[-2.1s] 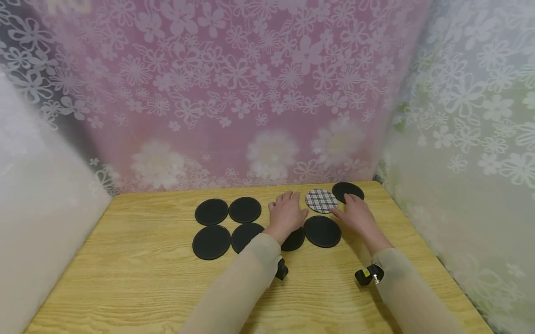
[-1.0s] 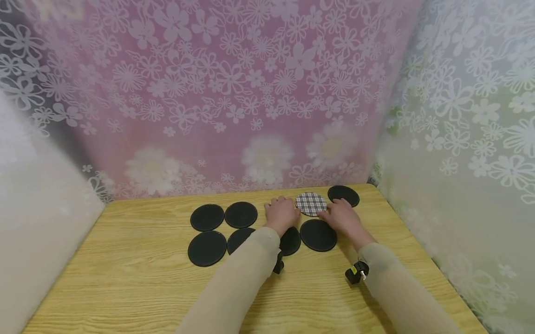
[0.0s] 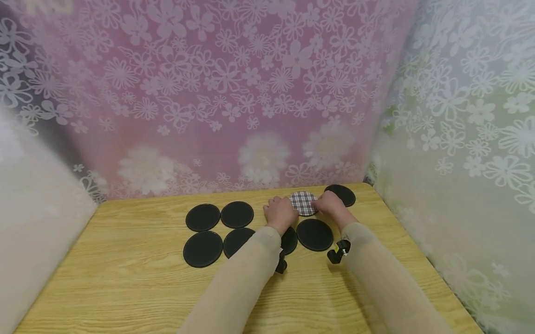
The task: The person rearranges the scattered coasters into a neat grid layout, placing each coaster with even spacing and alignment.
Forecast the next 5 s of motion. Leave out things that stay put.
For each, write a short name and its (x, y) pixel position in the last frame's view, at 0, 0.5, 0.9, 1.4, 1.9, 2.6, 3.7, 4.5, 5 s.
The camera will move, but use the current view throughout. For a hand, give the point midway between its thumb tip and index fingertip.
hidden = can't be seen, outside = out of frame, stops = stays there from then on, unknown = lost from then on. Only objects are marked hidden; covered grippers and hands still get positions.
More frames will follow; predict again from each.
black and white plaid coaster: (304, 203) (304, 201) (300, 199) (291, 197) (280, 200) (272, 207) stops
left hand: (299, 208) (299, 209) (292, 203) (282, 200) (272, 203) (265, 213) stops
right hand: (322, 206) (324, 197) (321, 195) (311, 193) (300, 195) (292, 200) (289, 204) (290, 207) (291, 208)

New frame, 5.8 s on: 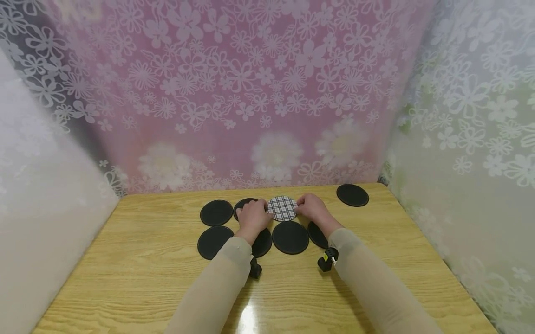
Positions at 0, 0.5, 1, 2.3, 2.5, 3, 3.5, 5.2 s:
left hand: (276, 210) (277, 207) (286, 202) (318, 200) (318, 201) (321, 202) (326, 201) (330, 212)
right hand: (304, 210) (304, 205) (318, 201) (357, 204) (356, 207) (350, 208) (364, 196) unknown

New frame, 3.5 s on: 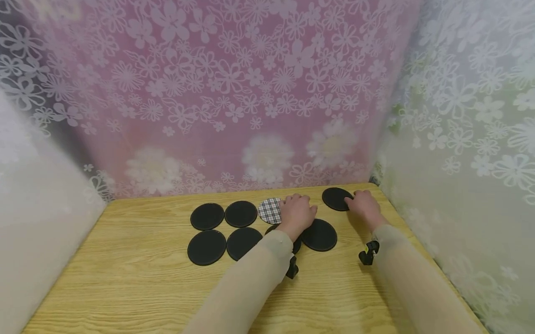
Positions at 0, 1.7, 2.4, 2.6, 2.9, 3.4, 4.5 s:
round black coaster: (338, 199) hidden (328, 204) (326, 201) (320, 194) (310, 195) (306, 205)
left hand: (318, 202) (322, 213) (321, 212) (319, 208) (314, 196) (301, 196) (297, 207)

